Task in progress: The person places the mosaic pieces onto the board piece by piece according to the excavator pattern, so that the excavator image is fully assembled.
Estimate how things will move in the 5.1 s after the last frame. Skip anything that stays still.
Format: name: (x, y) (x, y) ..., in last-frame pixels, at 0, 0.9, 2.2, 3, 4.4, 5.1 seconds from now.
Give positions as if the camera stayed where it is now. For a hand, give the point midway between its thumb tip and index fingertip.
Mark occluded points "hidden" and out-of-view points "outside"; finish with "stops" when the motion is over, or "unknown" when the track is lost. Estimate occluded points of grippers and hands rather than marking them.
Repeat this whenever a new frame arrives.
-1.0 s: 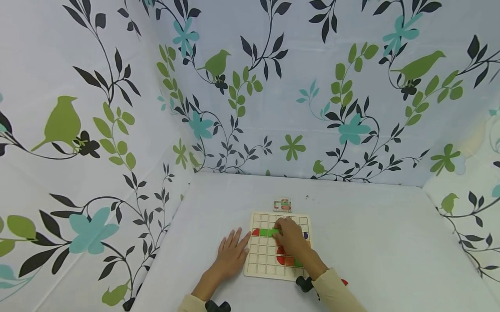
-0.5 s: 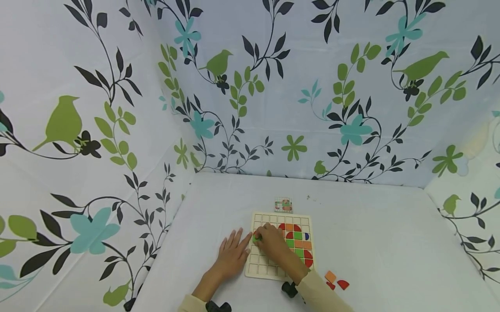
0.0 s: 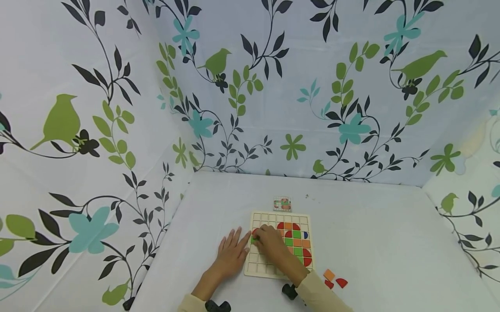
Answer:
orange square tile: (329, 275) hidden (332, 262) (319, 251) (255, 248) (254, 248)
right hand: (249, 240) (279, 239) (325, 263) (314, 250) (250, 249) (269, 247)

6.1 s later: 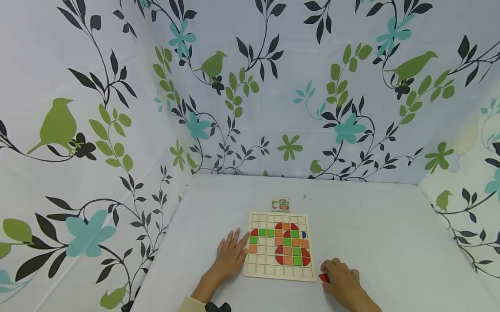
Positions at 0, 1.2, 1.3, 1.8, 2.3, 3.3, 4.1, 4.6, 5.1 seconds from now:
red quarter-circle tile: (323, 277) (287, 237) (273, 241) (252, 255) stops
red quarter-circle tile: (340, 281) (340, 281) (340, 281) (340, 281) (340, 281) (340, 281) (336, 277) (326, 265) (307, 251)
right hand: (316, 279) (280, 241) (268, 243) (247, 259) (247, 258) (332, 281) (326, 277) (319, 267) (299, 249)

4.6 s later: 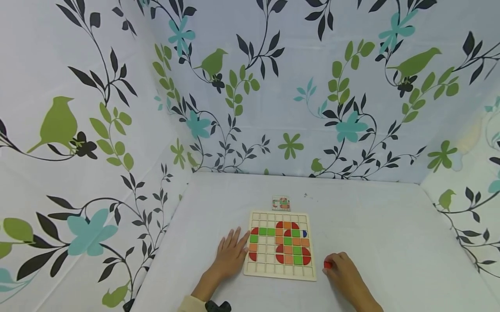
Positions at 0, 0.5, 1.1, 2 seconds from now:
red quarter-circle tile: (327, 264) (308, 250) (263, 252) (260, 257)
right hand: (320, 266) (300, 248) (256, 256) (255, 258)

